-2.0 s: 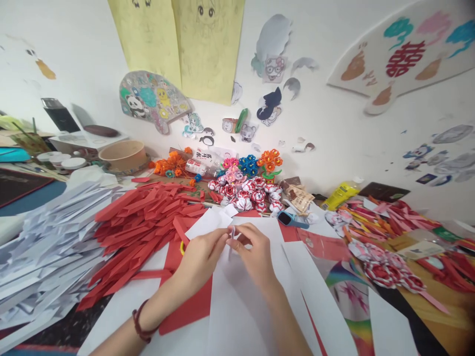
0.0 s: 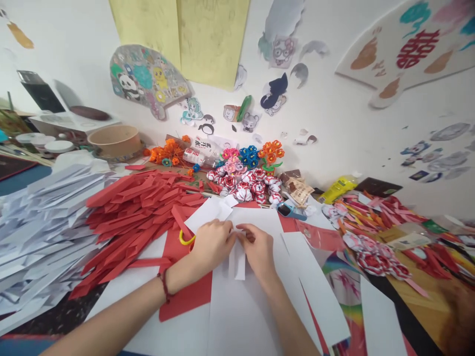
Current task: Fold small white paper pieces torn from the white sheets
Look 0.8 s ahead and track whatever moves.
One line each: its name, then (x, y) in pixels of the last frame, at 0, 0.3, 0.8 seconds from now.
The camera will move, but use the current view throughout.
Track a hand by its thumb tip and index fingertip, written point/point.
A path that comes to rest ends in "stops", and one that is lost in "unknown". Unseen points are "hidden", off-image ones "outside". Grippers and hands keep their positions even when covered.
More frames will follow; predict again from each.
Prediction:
right hand: (242, 234)/(237, 227) (242, 235)/(240, 231) (245, 239)/(248, 243)

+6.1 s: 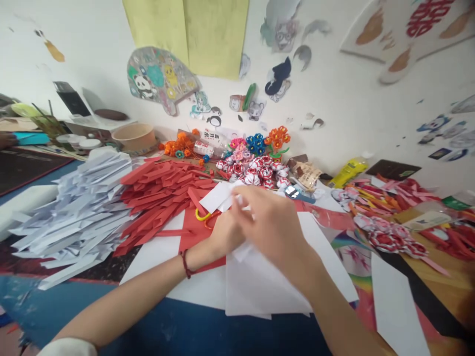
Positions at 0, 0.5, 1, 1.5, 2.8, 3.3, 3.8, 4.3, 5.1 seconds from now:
small white folded paper piece: (243, 247) (247, 228) (248, 226) stops
left hand: (250, 223)/(249, 226) (246, 213)/(241, 220) (243, 215)/(242, 217) (242, 215)/(241, 219) (243, 217)/(243, 220) (242, 219)/(242, 221) (241, 220)/(243, 221) (242, 220)/(245, 218) (241, 220)/(248, 216)
right hand: (247, 197)/(246, 202) (252, 213)/(253, 220) (255, 215)/(254, 220) (256, 217)/(257, 214) (259, 217)/(256, 223) (256, 219)/(257, 227) (256, 220)/(256, 228) (258, 218)/(253, 224) (262, 222)/(252, 226)

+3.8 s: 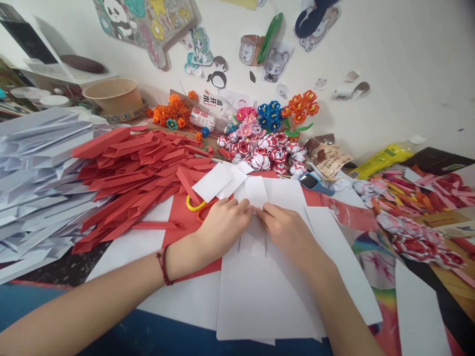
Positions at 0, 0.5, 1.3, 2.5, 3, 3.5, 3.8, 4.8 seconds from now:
left hand: (244, 214)/(246, 215) (244, 214)/(249, 211) (244, 214)/(252, 209) (237, 223)/(240, 225) (236, 224)/(239, 228) (245, 212)/(240, 218) (250, 211)/(245, 217) (249, 208)/(243, 211)
right hand: (264, 216)/(262, 225) (266, 214)/(258, 220) (271, 219)/(257, 222) (265, 221)/(256, 214) (268, 224)/(267, 232) (269, 223)/(267, 231) (267, 216)/(262, 216) (267, 205)/(274, 212)

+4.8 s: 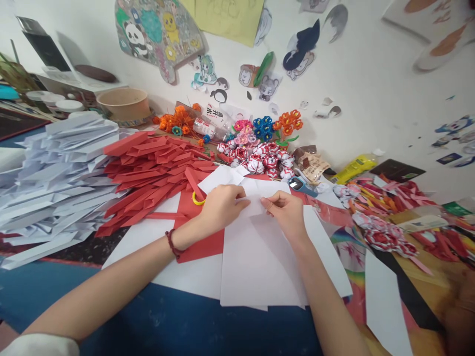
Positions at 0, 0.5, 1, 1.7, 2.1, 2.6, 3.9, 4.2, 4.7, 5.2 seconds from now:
small white folded paper piece: (254, 201) (256, 195) (251, 197) (249, 209) stops
left hand: (247, 201)/(242, 204) (249, 189)/(233, 195) (250, 192)/(237, 198) (242, 203)/(239, 208) (244, 203)/(241, 206) (240, 207)/(240, 211) stops
right hand: (262, 198)/(267, 205) (268, 195)/(272, 204) (255, 202)/(266, 217) (254, 206)/(258, 220) (258, 205)/(257, 213) (258, 207)/(253, 211) (258, 208)/(256, 214) (258, 210)/(254, 213) (257, 210)/(251, 212) (257, 210)/(250, 213)

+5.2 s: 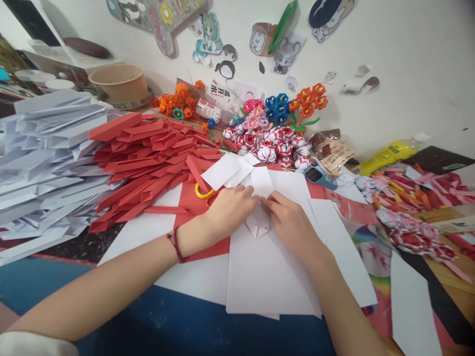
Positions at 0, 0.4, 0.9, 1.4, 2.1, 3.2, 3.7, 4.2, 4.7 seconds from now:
right hand: (269, 206)/(260, 208) (269, 207)/(259, 211) (268, 205)/(257, 205) (267, 206)/(257, 206) (267, 207)/(257, 206) (267, 205)/(261, 206) (262, 204)/(263, 209) (263, 207)/(266, 215) (272, 212)/(273, 223)

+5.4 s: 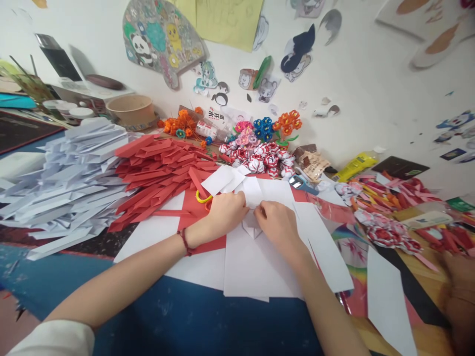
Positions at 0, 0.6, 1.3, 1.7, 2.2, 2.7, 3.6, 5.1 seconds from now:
small white folded paper piece: (252, 208) (260, 204) (263, 198) (252, 209) (251, 208) (251, 208) stops
left hand: (248, 207)/(240, 205) (259, 206)/(253, 202) (251, 199)/(245, 198) (241, 208)/(242, 205) (240, 202)/(245, 201) (240, 201)/(245, 203) (245, 205)/(242, 211) (246, 211)/(241, 215)
right hand: (262, 208)/(261, 215) (273, 192)/(275, 202) (274, 193)/(276, 199) (258, 215)/(261, 214) (258, 208)/(258, 205) (261, 207)/(255, 205) (263, 209)/(257, 211) (260, 216)/(254, 216)

